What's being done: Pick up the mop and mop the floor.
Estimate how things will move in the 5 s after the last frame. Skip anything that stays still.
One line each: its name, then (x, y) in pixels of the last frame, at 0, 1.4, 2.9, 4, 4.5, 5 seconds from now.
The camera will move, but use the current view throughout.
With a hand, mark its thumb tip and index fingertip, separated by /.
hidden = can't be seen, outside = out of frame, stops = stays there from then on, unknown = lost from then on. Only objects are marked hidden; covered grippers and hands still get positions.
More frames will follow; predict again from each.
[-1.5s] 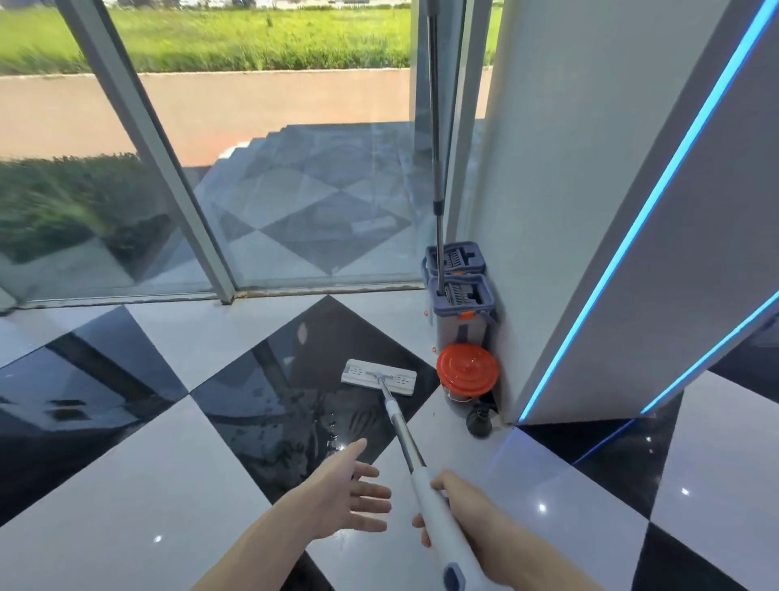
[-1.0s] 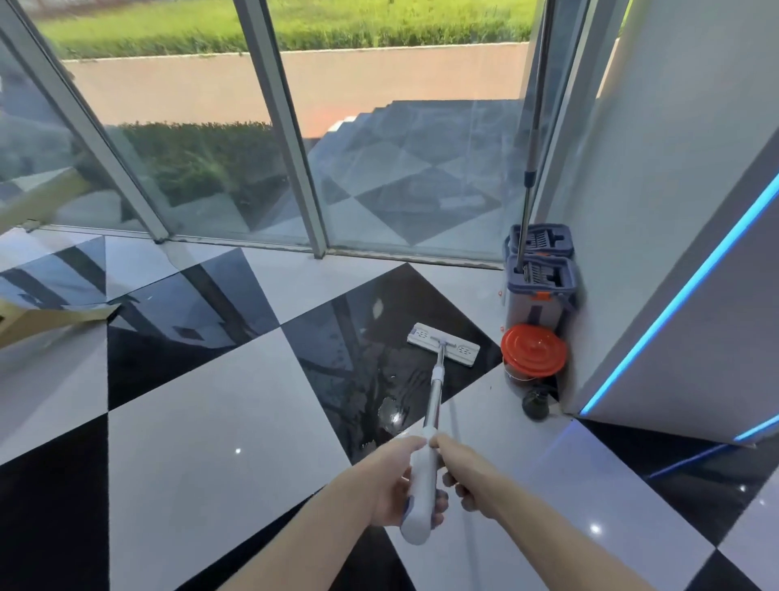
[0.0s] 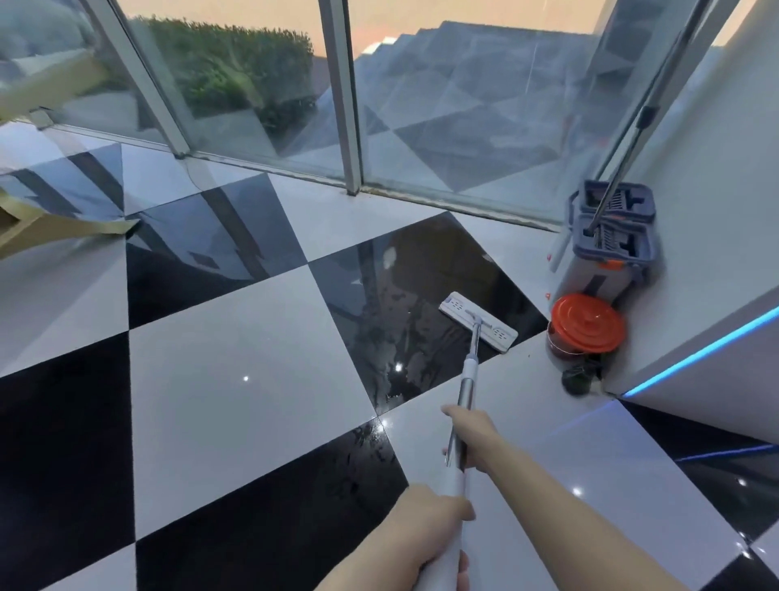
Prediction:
flat mop with steel pole and white grip: (466, 396) (342, 497) (198, 415) (276, 256) (220, 283) (49, 367)
right hand: (442, 409)/(450, 424) (314, 525)/(316, 530) (196, 428)/(194, 440) (279, 277)/(278, 274) (227, 306)/(227, 306) (66, 382)/(67, 385)

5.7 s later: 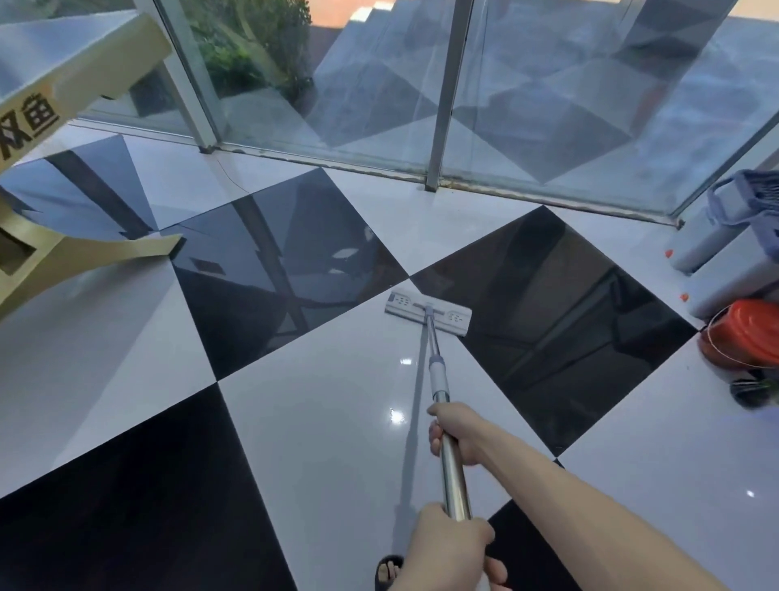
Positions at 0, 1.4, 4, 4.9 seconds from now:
flat mop with steel pole and white grip: (442, 397) outside (50, 444) (19, 469)
left hand: (487, 546)/(474, 529) outside outside outside
right hand: (432, 414)/(428, 414) outside (97, 483)/(81, 477) (61, 477)/(51, 490)

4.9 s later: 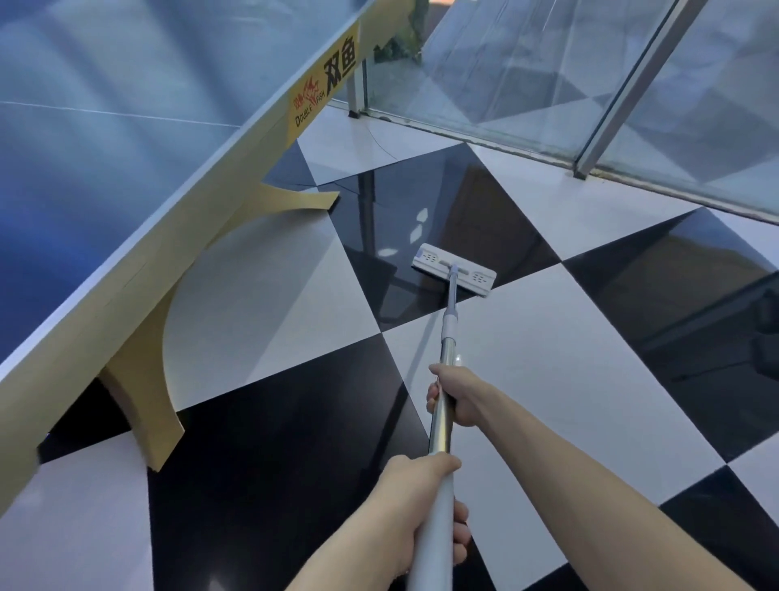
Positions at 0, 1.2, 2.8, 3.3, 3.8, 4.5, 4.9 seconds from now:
flat mop with steel pole and white grip: (448, 353) outside hidden outside outside outside hidden
left hand: (461, 464)/(445, 476) outside unknown
right hand: (429, 372)/(430, 380) outside unknown

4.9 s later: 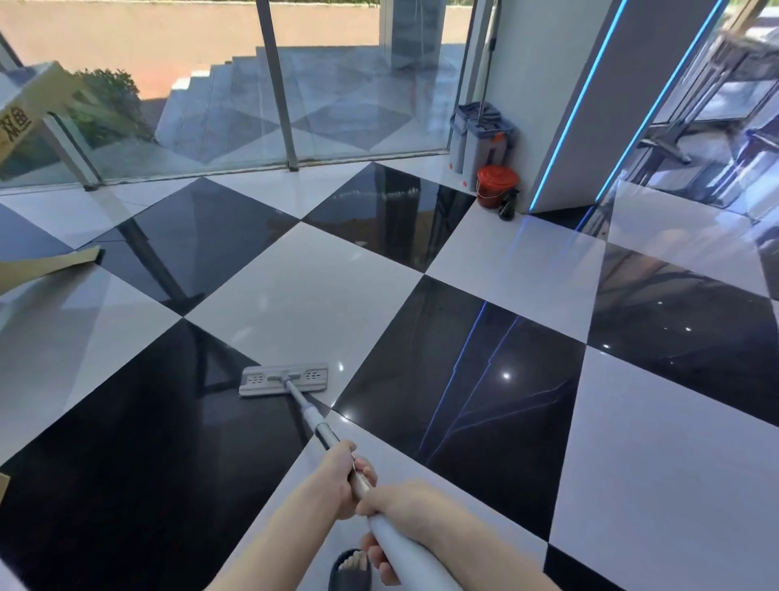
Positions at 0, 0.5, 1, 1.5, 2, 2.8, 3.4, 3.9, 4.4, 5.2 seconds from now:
flat mop with steel pole and white grip: (329, 437) (318, 296) (351, 289) (475, 383) (474, 343) (474, 255) (629, 320) (568, 257) (537, 219) (690, 271)
left hand: (362, 446)/(353, 455) (334, 325)/(327, 327) (370, 319)/(363, 319) (494, 399)/(489, 403) (481, 364)/(476, 364) (466, 288)/(465, 284) (624, 339)/(631, 337) (563, 284)/(564, 281) (530, 251)/(531, 249) (673, 293)/(679, 290)
right hand: (358, 515)/(359, 533) (344, 349)/(351, 360) (380, 316)/(390, 335) (519, 437)/(527, 449) (517, 401)/(519, 405) (521, 281)/(533, 291) (680, 338)/(694, 357) (621, 276)/(627, 288) (607, 242)/(616, 252) (746, 275)/(754, 299)

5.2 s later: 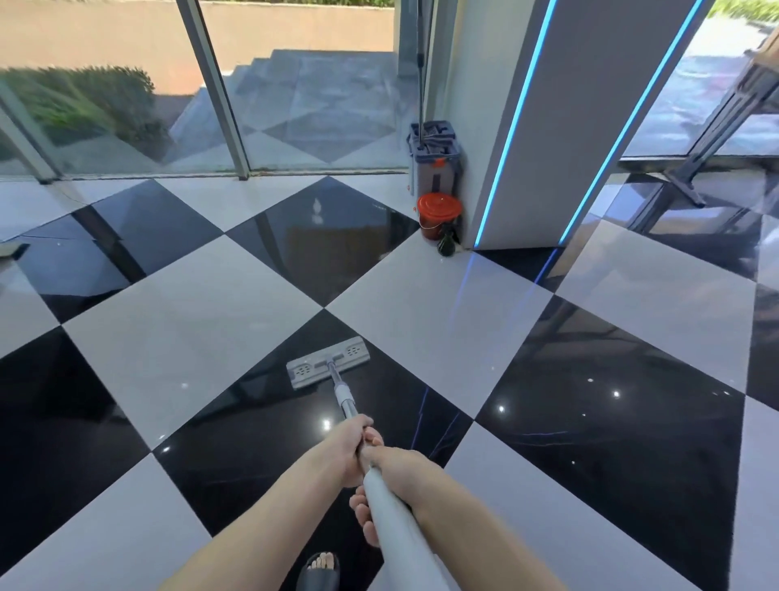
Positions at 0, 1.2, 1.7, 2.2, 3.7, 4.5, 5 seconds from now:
flat mop with steel pole and white grip: (351, 412) (369, 253) (414, 301) (479, 359) (503, 289) (529, 257) (525, 215)
left hand: (376, 427)/(369, 429) (382, 284)/(378, 281) (429, 324)/(425, 327) (496, 373)/(494, 380) (513, 316)/(509, 310) (532, 290)/(531, 281) (518, 252)/(519, 241)
right hand: (356, 451)/(347, 494) (391, 284)/(390, 296) (435, 332)/(432, 346) (506, 399)/(496, 415) (531, 315)/(520, 332) (565, 279)/(566, 291) (570, 227)/(572, 236)

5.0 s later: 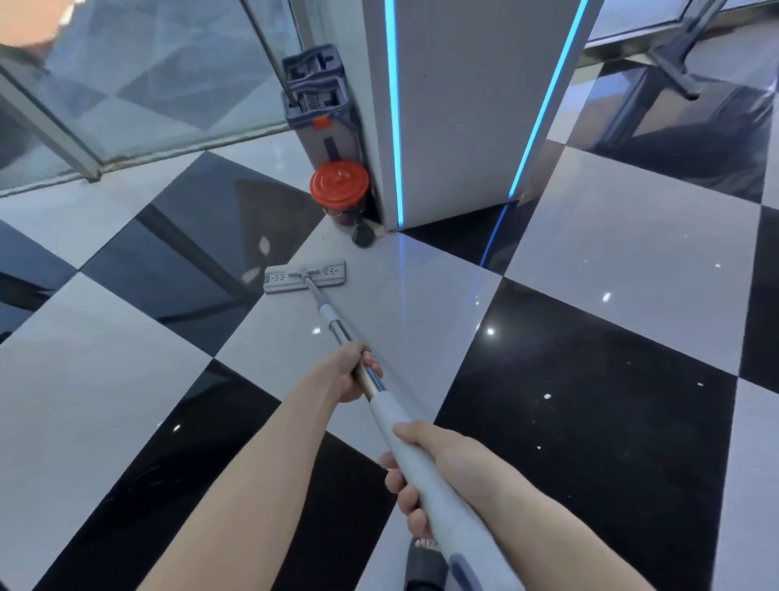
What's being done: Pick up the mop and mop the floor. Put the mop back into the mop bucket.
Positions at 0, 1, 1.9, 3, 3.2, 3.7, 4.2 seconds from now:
flat mop with steel pole and white grip: (342, 336) outside outside (238, 116) (250, 79) (211, 68) outside
left hand: (371, 358)/(363, 352) outside (379, 583)/(404, 553) (274, 116)/(270, 115) (275, 72)/(272, 79) outside unknown
right hand: (384, 433)/(383, 469) outside unknown

